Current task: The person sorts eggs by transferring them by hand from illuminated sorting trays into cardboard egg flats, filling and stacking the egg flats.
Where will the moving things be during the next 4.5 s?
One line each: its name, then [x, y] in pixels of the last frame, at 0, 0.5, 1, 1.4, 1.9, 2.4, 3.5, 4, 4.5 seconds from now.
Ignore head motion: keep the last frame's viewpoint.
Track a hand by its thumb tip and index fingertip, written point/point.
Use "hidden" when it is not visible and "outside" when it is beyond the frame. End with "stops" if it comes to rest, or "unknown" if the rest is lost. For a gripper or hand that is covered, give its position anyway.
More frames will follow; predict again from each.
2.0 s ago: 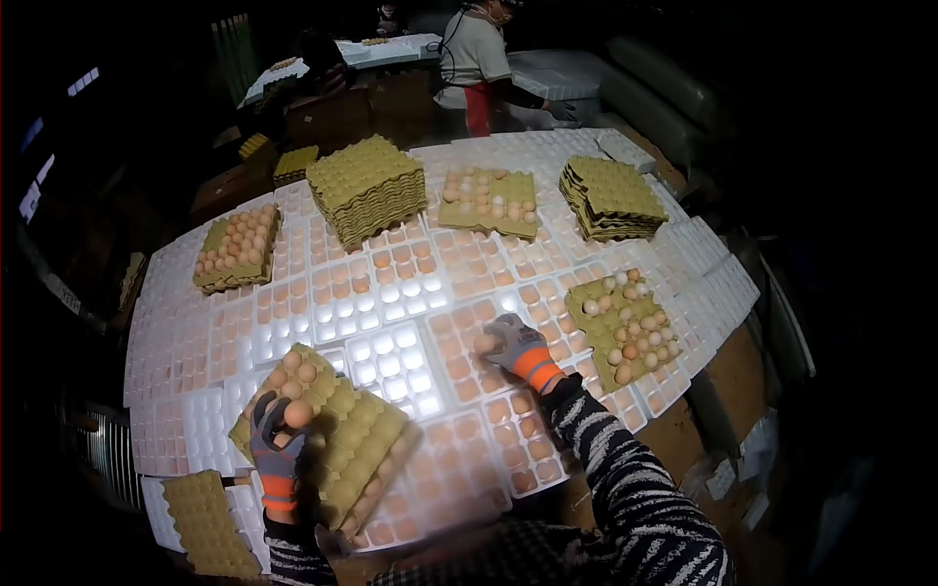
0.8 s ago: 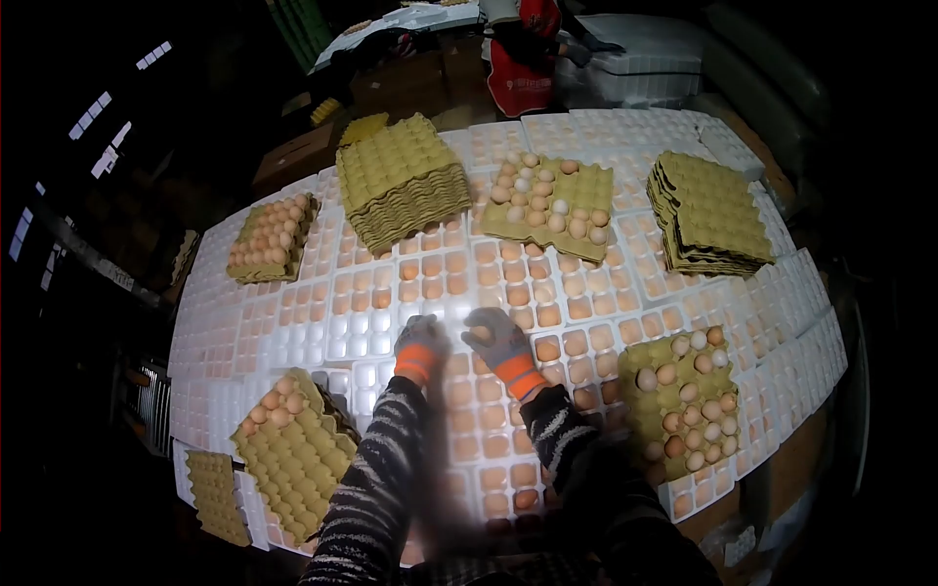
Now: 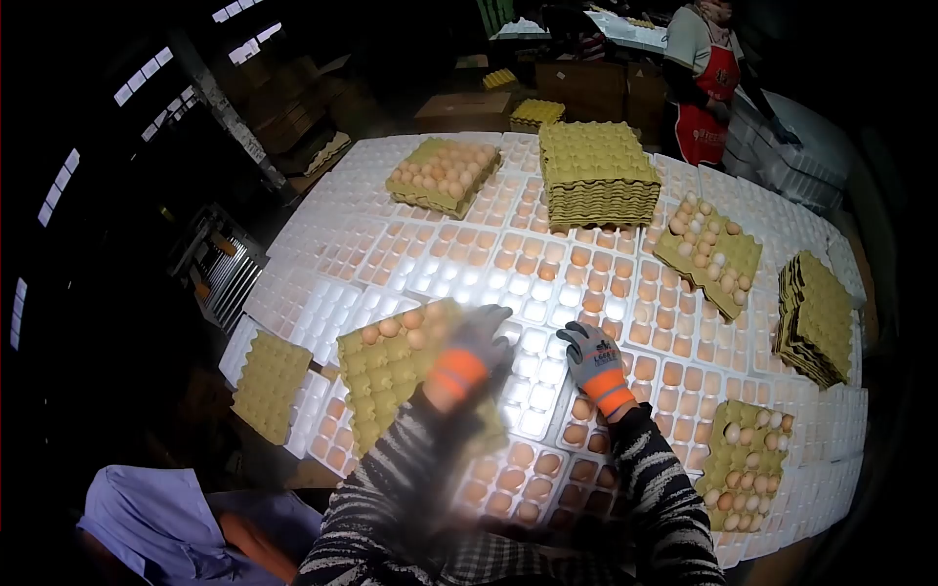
cardboard egg flat: [403, 378] [403, 378] [403, 378] [403, 378] [403, 378] [403, 378] hidden hidden [566, 513]
handful of brown eggs: hidden [385, 324] [379, 316] [371, 333] [419, 297] hidden hidden hidden hidden
handful of brown eggs: hidden [437, 312] [426, 291] [408, 316] [563, 311] hidden hidden hidden hidden
left hand: [504, 343]/[506, 312] [391, 329]/[382, 310] [381, 324]/[380, 317] [371, 347]/[368, 326] [415, 311]/[416, 285] [534, 301]/[544, 295] unknown
right hand: [570, 350]/[562, 336] [439, 320]/[439, 302] [420, 302]/[423, 281] [412, 318]/[414, 305] [560, 312]/[569, 300] [578, 287]/[577, 272] unknown

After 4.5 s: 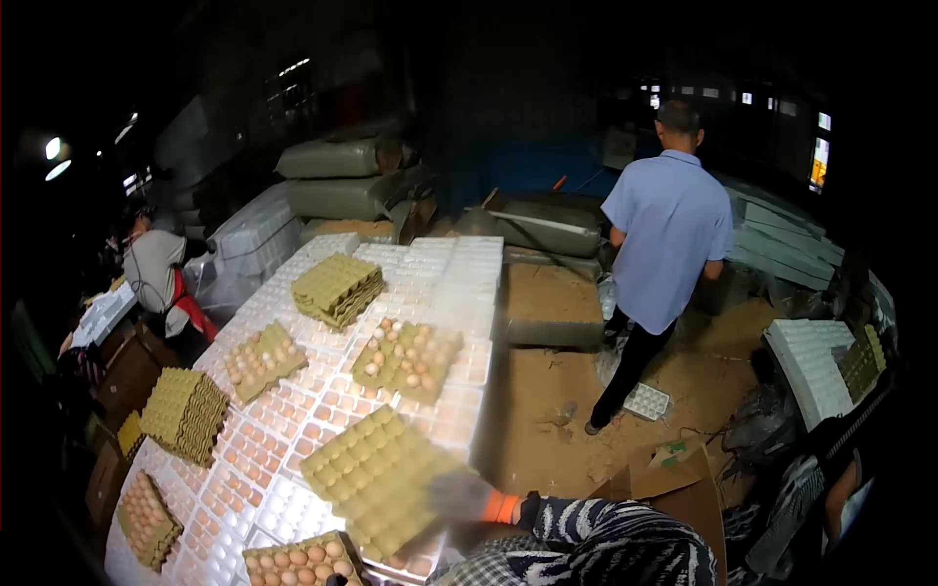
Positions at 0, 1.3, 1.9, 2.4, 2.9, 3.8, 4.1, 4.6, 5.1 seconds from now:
cardboard egg flat: [384, 481] [323, 237] [328, 264] [332, 282] stops
handful of brown eggs: hidden hidden hidden hidden hidden [305, 554] [286, 527] [289, 546] hidden
handful of brown eggs: hidden hidden hidden hidden hidden hidden [320, 582] [321, 571] [302, 572]
left hand: outside/[339, 575] [411, 492]/[389, 475] unknown
right hand: [447, 511]/[432, 507] [354, 252]/[348, 245] unknown

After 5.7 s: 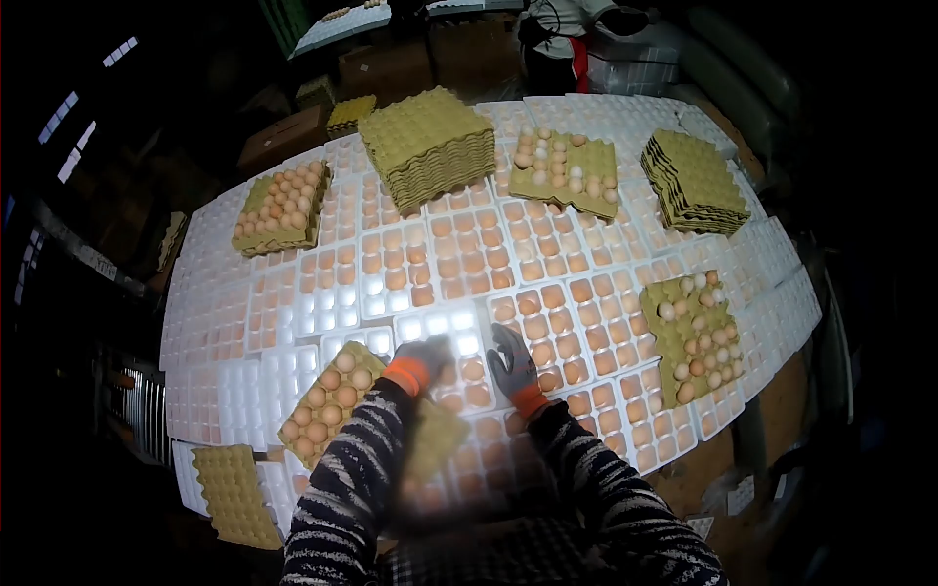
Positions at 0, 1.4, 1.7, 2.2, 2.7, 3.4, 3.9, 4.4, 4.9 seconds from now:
cardboard egg flat: [363, 418] [363, 418] [363, 418] [363, 418] [363, 418] [374, 428] [401, 442] [555, 383] [560, 378]
handful of brown eggs: hidden hidden [326, 378] [330, 322] hidden hidden hidden hidden hidden
handful of brown eggs: hidden [358, 386] [338, 368] [394, 293] hidden hidden hidden hidden hidden
left hand: [437, 369]/[443, 359] [362, 400]/[346, 387] [327, 389]/[318, 370] [335, 336]/[324, 313] [345, 300]/[350, 280] [301, 469]/[297, 459] [347, 484]/[357, 472] [478, 398]/[485, 380] [511, 471]/[514, 451]
right hand: [491, 354]/[497, 329] [368, 381]/[359, 369] [346, 363]/[337, 355] [395, 302]/[390, 283] [357, 290]/[354, 283] [419, 419]/[408, 388] [462, 442]/[463, 392] [614, 410]/[632, 370] [541, 469]/[537, 444]

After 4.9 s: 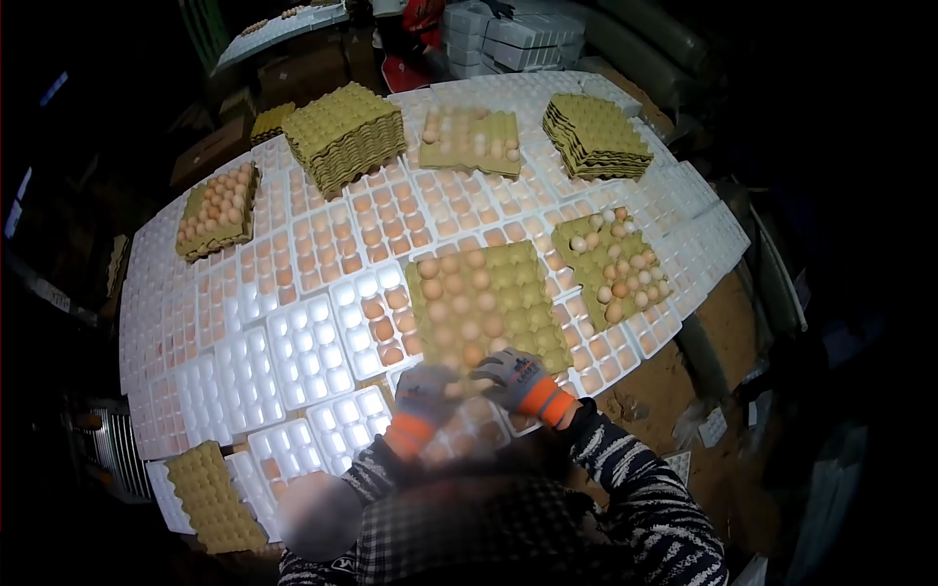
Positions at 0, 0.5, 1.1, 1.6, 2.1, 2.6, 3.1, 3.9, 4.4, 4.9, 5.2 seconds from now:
handful of brown eggs: [454, 390] [432, 358] [359, 344] hidden hidden hidden hidden hidden hidden hidden hidden
handful of brown eggs: [481, 382] [484, 349] [423, 327] hidden hidden hidden hidden hidden hidden hidden hidden
pale egg: hidden hidden hidden hidden hidden [457, 311] [602, 273] hidden hidden hidden hidden
handful of brown eggs: hidden hidden hidden hidden hidden hidden hidden [436, 290] [431, 271] [313, 370] [320, 456]
handful of brown eggs: hidden hidden hidden hidden hidden hidden hidden [481, 287] [467, 271] [437, 271] [380, 425]
left hand: [457, 401]/[454, 379] [442, 366]/[433, 341] [379, 358]/[363, 336] [339, 323]/[333, 299] [349, 294]/[349, 274] [377, 349]/[378, 323] [414, 340]/[412, 307] [438, 306]/[431, 278] [429, 285]/[428, 256] [324, 385]/[306, 357] [331, 468]/[314, 445]
right hand: [485, 394]/[475, 370] [483, 364]/[481, 337] [427, 339]/[421, 316] [357, 302]/[349, 284] [362, 289]/[354, 264] [461, 317]/[458, 299] [600, 275]/[608, 261] [471, 289]/[468, 275] [462, 282]/[454, 261] [437, 285]/[436, 262] [387, 427]/[376, 419]

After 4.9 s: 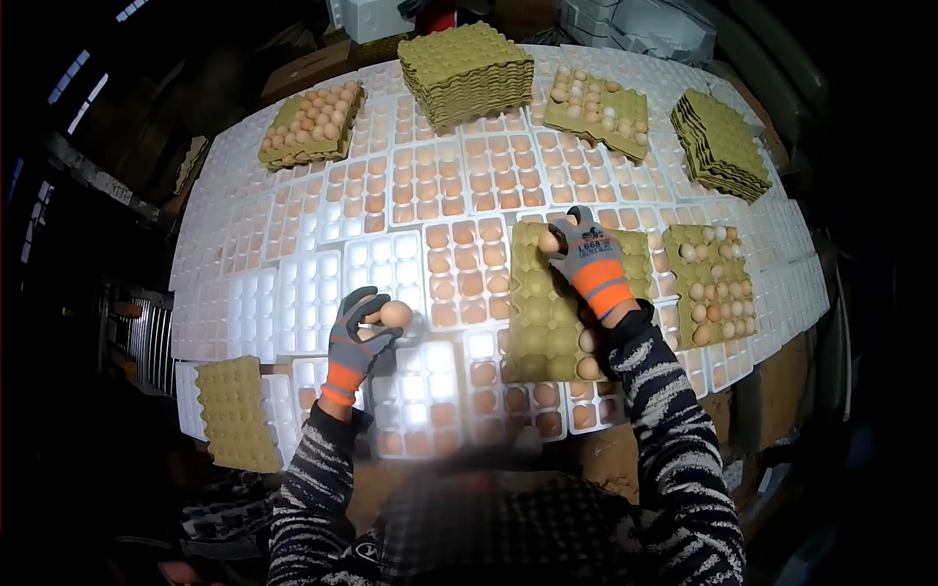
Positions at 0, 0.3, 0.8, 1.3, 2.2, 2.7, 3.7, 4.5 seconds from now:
handful of brown eggs: [390, 314] [369, 404] hidden hidden hidden hidden hidden hidden
handful of brown eggs: [553, 240] [441, 384] hidden hidden hidden hidden hidden hidden
handful of brown eggs: hidden hidden hidden hidden [592, 339] [657, 269] hidden hidden
handful of brown eggs: hidden hidden hidden hidden hidden [582, 265] [374, 365] hidden
left hand: [397, 333]/[386, 298] [376, 418]/[366, 391] [383, 433]/[379, 407] [448, 362]/[455, 337] [578, 281]/[580, 264] [589, 266]/[591, 253] [379, 377]/[367, 353] [391, 337]/[389, 311]
right hand: [549, 255]/[553, 230] [448, 389]/[438, 377] [398, 416]/[380, 403] [532, 414]/[534, 391] [593, 351]/[598, 321] [640, 271]/[641, 239] [480, 343]/[482, 341] [397, 335]/[392, 311]

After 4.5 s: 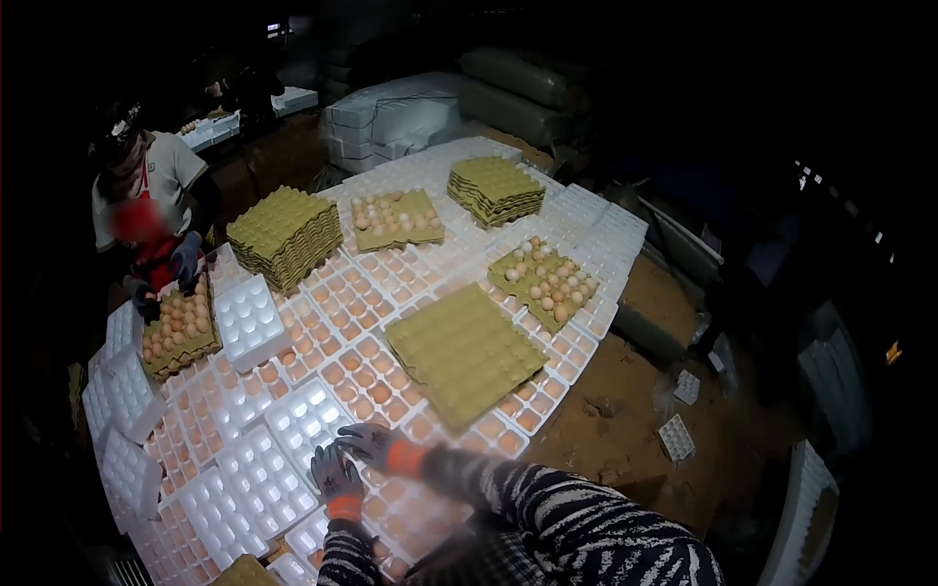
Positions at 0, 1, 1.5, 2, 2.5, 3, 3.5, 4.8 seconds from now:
cardboard egg flat: [465, 353] [519, 183] [498, 177] stops
handful of brown eggs: hidden hidden hidden hidden hidden [438, 388] [420, 377] hidden
handful of brown eggs: hidden hidden hidden hidden hidden [457, 378] [440, 364] hidden
left hand: [350, 466]/[334, 447] [381, 471]/[359, 452] [389, 473]/[365, 461] [392, 465]/[369, 443] [460, 422]/[451, 401] [442, 395]/[426, 378] [428, 388]/[407, 371] [301, 499]/[289, 477]
right hand: [356, 455]/[340, 439] [560, 208]/[546, 188] [497, 199]/[497, 184] [494, 303]/[482, 285] [473, 414]/[461, 400] [458, 380]/[450, 370] [447, 370]/[439, 352] [349, 537]/[340, 537]

